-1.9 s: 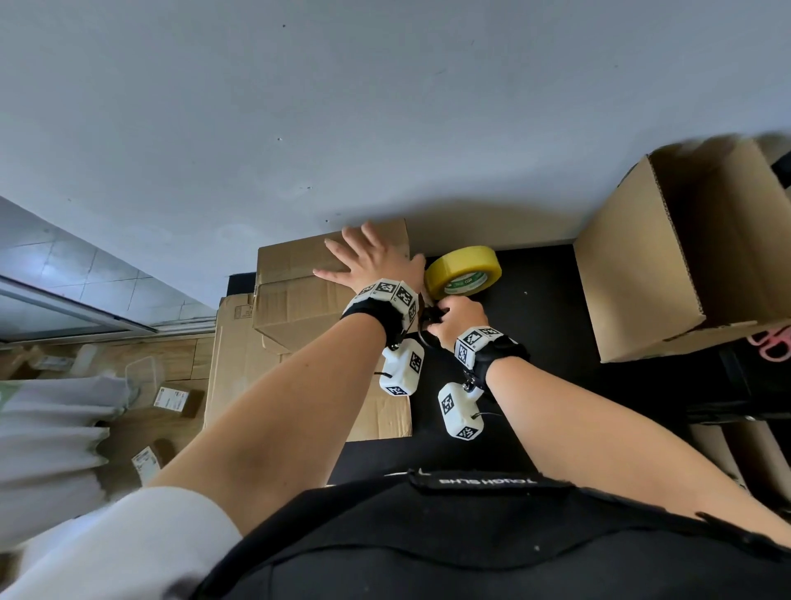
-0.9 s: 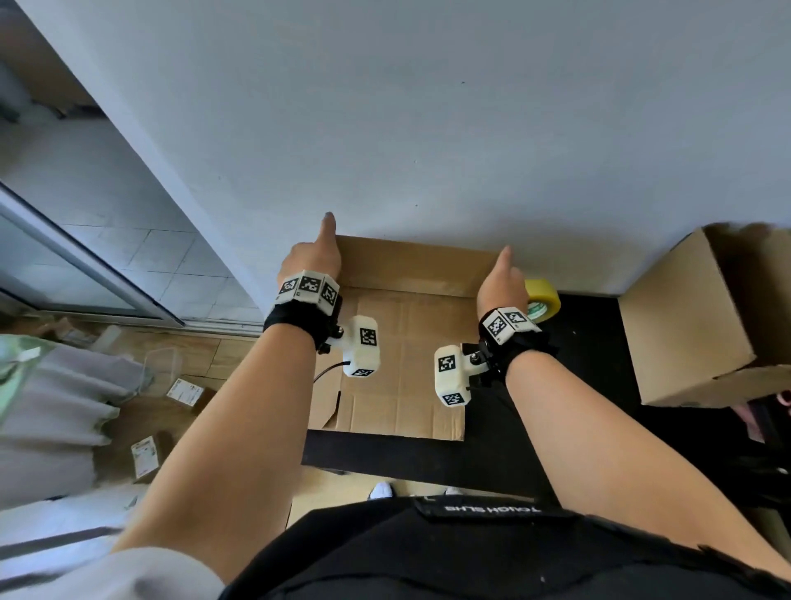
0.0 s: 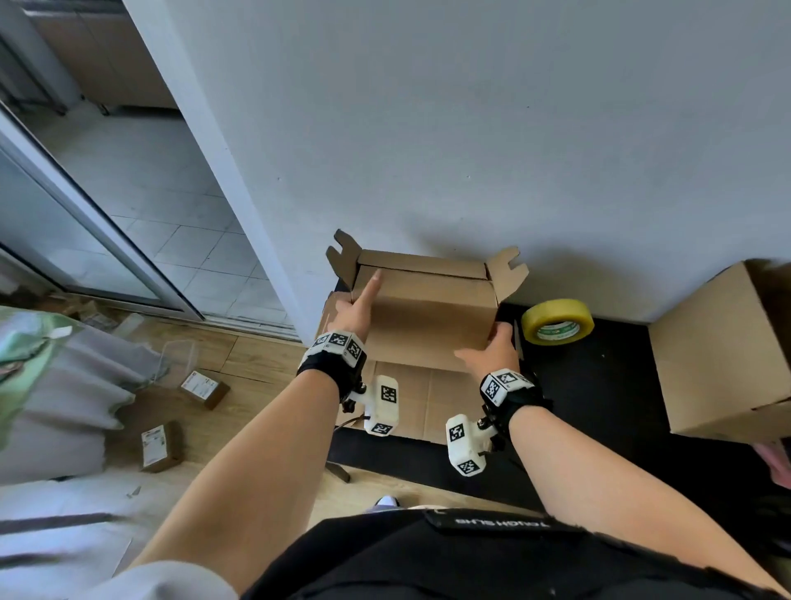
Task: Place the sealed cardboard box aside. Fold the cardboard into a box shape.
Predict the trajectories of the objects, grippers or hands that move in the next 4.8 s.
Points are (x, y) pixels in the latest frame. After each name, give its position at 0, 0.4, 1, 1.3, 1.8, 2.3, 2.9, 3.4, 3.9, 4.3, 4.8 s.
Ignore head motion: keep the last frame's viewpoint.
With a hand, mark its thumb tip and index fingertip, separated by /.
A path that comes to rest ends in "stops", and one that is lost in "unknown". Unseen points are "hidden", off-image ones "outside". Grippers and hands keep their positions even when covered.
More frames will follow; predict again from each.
cardboard box with notched flaps: (426, 309) (417, 305) (420, 304) (420, 298) (412, 298) (418, 299) (426, 285) (527, 279) (672, 338) (670, 340) (660, 324)
left hand: (376, 265)/(353, 297) (365, 308)/(307, 283) (435, 321)/(437, 293) (436, 324)/(438, 287) (436, 323)/(427, 294) (385, 288)/(402, 296) (411, 289)/(378, 243) (499, 292)/(475, 227) (654, 339)/(667, 261) (665, 334)/(665, 270) (683, 311)/(677, 276)
right hand: (459, 351)/(490, 331) (477, 293)/(528, 278) (468, 307)/(474, 295) (459, 313)/(472, 291) (466, 299)/(464, 275) (472, 277)/(479, 291) (494, 291)/(498, 284) (610, 320)/(620, 304) (786, 390)/(785, 380) (774, 359)/(777, 353) (739, 313)/(737, 302)

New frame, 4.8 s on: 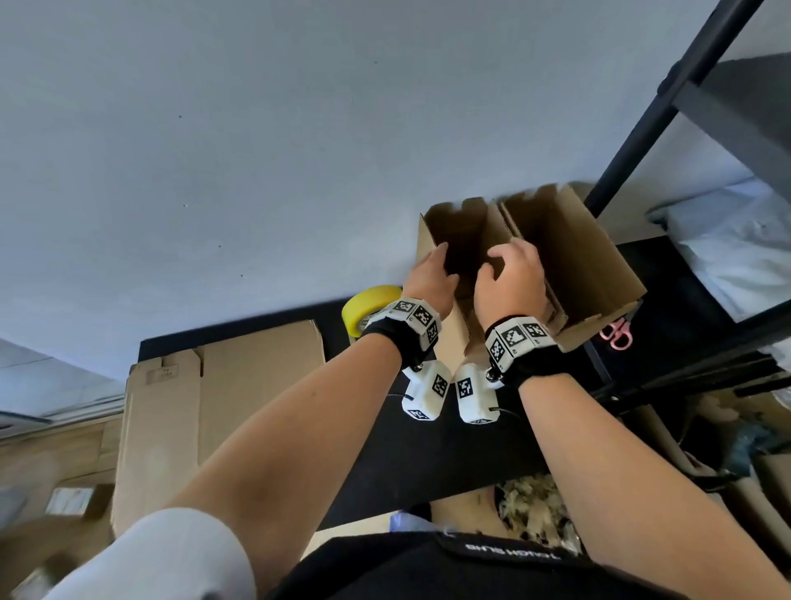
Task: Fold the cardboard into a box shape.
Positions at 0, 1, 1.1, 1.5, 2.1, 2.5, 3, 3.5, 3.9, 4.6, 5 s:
cardboard box with notched flaps: (470, 275) (487, 282) stops
folding cardboard carton: (216, 408) (259, 402) (256, 406) (257, 406) (246, 365) (247, 358) (250, 352) (247, 346) (238, 353) (236, 327) (233, 330)
left hand: (452, 276)/(442, 240) (206, 384)/(202, 375) (182, 419)/(163, 410) (182, 440)/(137, 443) (165, 373)/(151, 400) (153, 358)/(166, 379) (185, 388)/(168, 352) (157, 371)/(164, 353) (144, 366)/(143, 373) (51, 328)/(127, 342) (74, 323)/(145, 343)
right hand: (490, 265)/(489, 253) (286, 373)/(301, 348) (289, 401)/(312, 372) (295, 421)/(334, 390) (266, 359)/(303, 338) (272, 338)/(303, 326) (285, 336)/(307, 339) (238, 330)/(292, 322) (257, 451)/(254, 343) (249, 283)/(301, 248) (236, 325)/(262, 295)

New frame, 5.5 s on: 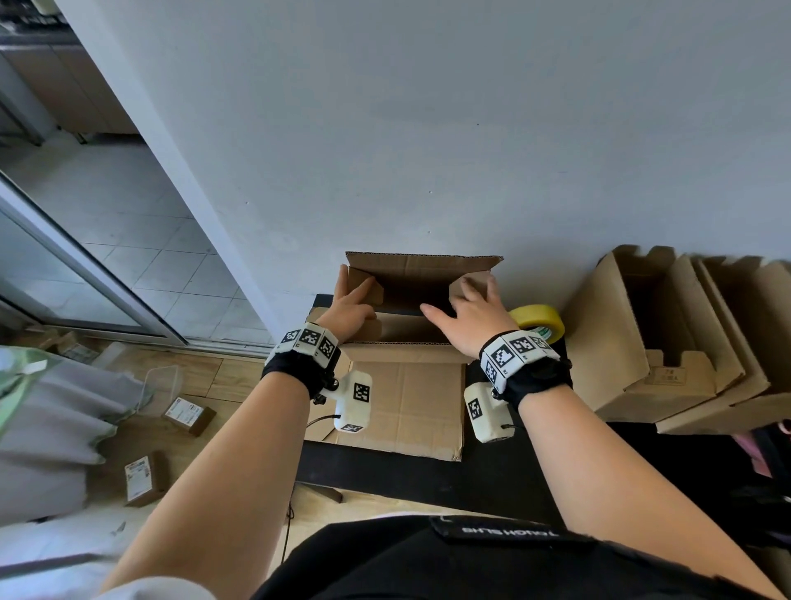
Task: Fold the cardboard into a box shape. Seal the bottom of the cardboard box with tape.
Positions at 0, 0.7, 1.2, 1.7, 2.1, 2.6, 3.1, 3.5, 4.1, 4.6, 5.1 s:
folding cardboard carton: (414, 306) (423, 294) (420, 289) (421, 292) (422, 291) (426, 283) stops
yellow tape roll: (538, 324) (538, 324) (538, 324) (538, 324) (538, 324) (538, 324) (522, 327) (523, 328) (516, 340) (493, 358) (444, 361)
left hand: (370, 313)/(374, 277) (349, 250)/(376, 256) (380, 285)/(364, 257) (398, 292)/(347, 244) (400, 290)/(376, 253) (397, 270)/(379, 239) (472, 257)/(476, 240) (516, 329)/(526, 333) (474, 362)/(484, 363) (486, 381)/(473, 350) (435, 370)/(430, 345)
right hand: (424, 305)/(451, 295) (429, 297)/(465, 281) (446, 294)/(498, 235) (449, 295)/(465, 266) (451, 292)/(464, 269) (460, 276)/(475, 251) (543, 303)/(551, 294) (530, 324)/(525, 346) (557, 314)/(538, 324) (535, 341)/(508, 353) (477, 340)/(475, 338)

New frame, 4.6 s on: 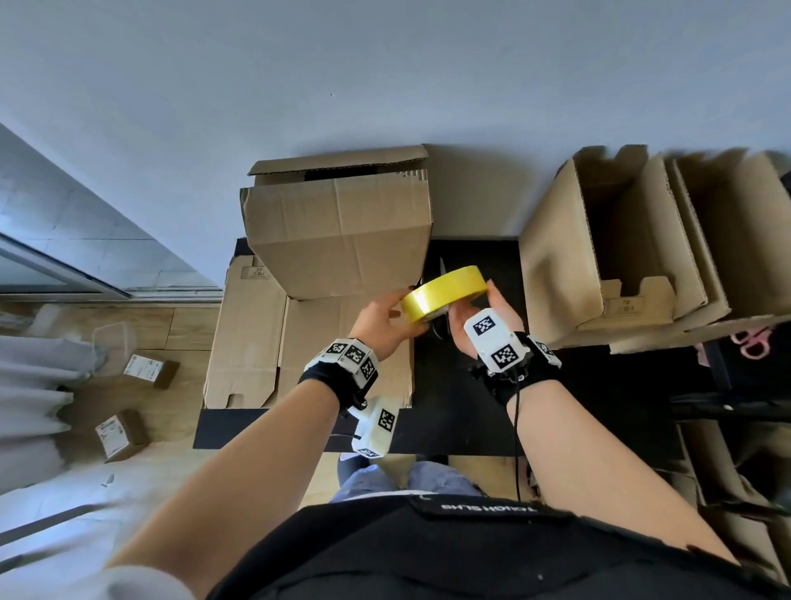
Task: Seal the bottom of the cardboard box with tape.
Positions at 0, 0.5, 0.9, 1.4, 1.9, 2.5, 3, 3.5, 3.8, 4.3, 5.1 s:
yellow tape roll: (444, 293) (376, 308) (348, 330) (334, 322) (331, 314) (326, 315) (310, 309) (293, 326) (302, 311) (305, 310) (310, 305)
left hand: (427, 331)/(414, 294) (370, 324)/(364, 295) (339, 331)/(334, 300) (315, 283)/(322, 284) (302, 284)/(329, 300) (299, 274)/(319, 286) (287, 285)/(317, 310) (274, 294)/(288, 316) (276, 274)/(314, 300) (290, 267)/(299, 267) (289, 250)/(307, 266)
right hand: (481, 279)/(453, 294) (414, 286)/(414, 282) (348, 319)/(370, 329) (331, 298)/(336, 312) (331, 285)/(335, 309) (323, 286)/(329, 306) (314, 281)/(310, 306) (305, 319)/(282, 315) (308, 282)/(299, 302) (308, 275)/(306, 302) (310, 277)/(315, 299)

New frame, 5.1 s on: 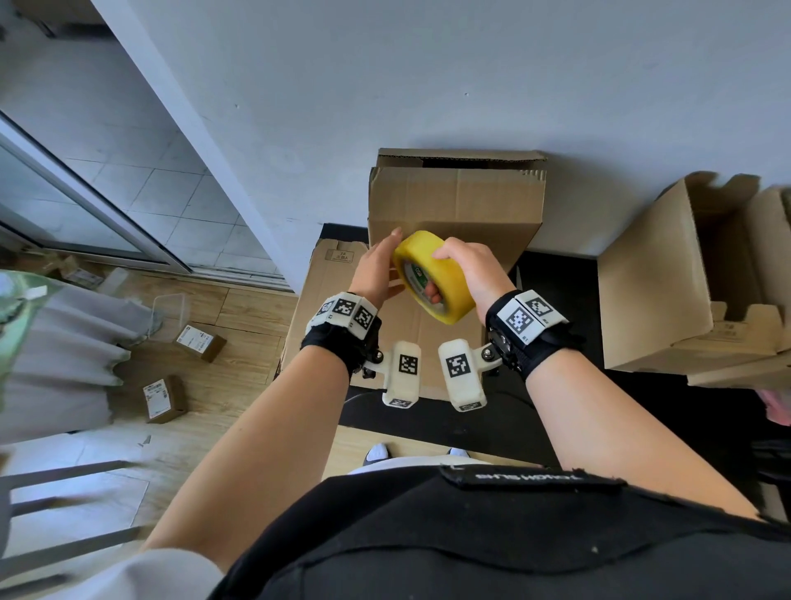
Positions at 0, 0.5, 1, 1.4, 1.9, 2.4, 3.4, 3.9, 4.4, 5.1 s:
yellow tape roll: (434, 276) (442, 270) (431, 267) (432, 266) (436, 270) (440, 278) (430, 294) (423, 297) (428, 281) (427, 281)
left hand: (407, 228)/(412, 248) (435, 228)/(426, 237) (394, 231)/(421, 261) (396, 225)/(405, 244) (405, 219)/(410, 237) (407, 230)/(407, 237) (408, 230)/(416, 256) (407, 231)/(407, 261) (409, 226)/(408, 251) (406, 223)/(408, 245)
right hand: (433, 252)/(435, 273) (445, 242)/(437, 268) (435, 252)/(423, 271) (433, 234)/(428, 265) (446, 232)/(446, 261) (447, 237)/(450, 254) (437, 254)/(453, 277) (438, 255)/(444, 278) (430, 244)/(424, 264) (428, 242)/(428, 258)

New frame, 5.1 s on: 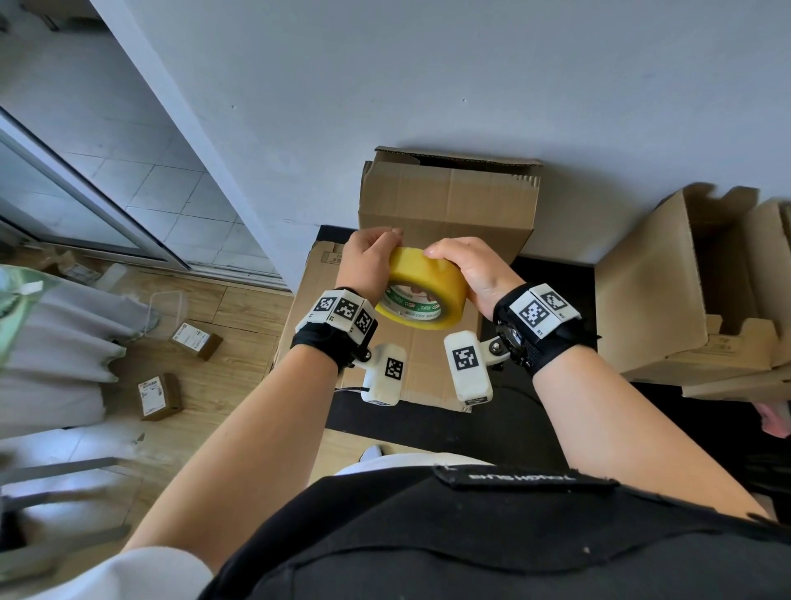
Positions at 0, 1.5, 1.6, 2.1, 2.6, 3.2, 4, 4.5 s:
yellow tape roll: (420, 288) (429, 287) (428, 289) (429, 285) (434, 280) (432, 281) (432, 267) (433, 284)
right hand: (421, 249)/(421, 265) (430, 243)/(430, 270) (432, 246)/(444, 277) (443, 238)/(436, 264) (448, 238)/(438, 262) (448, 241)/(430, 253) (444, 229)/(444, 232) (449, 239)/(452, 257)

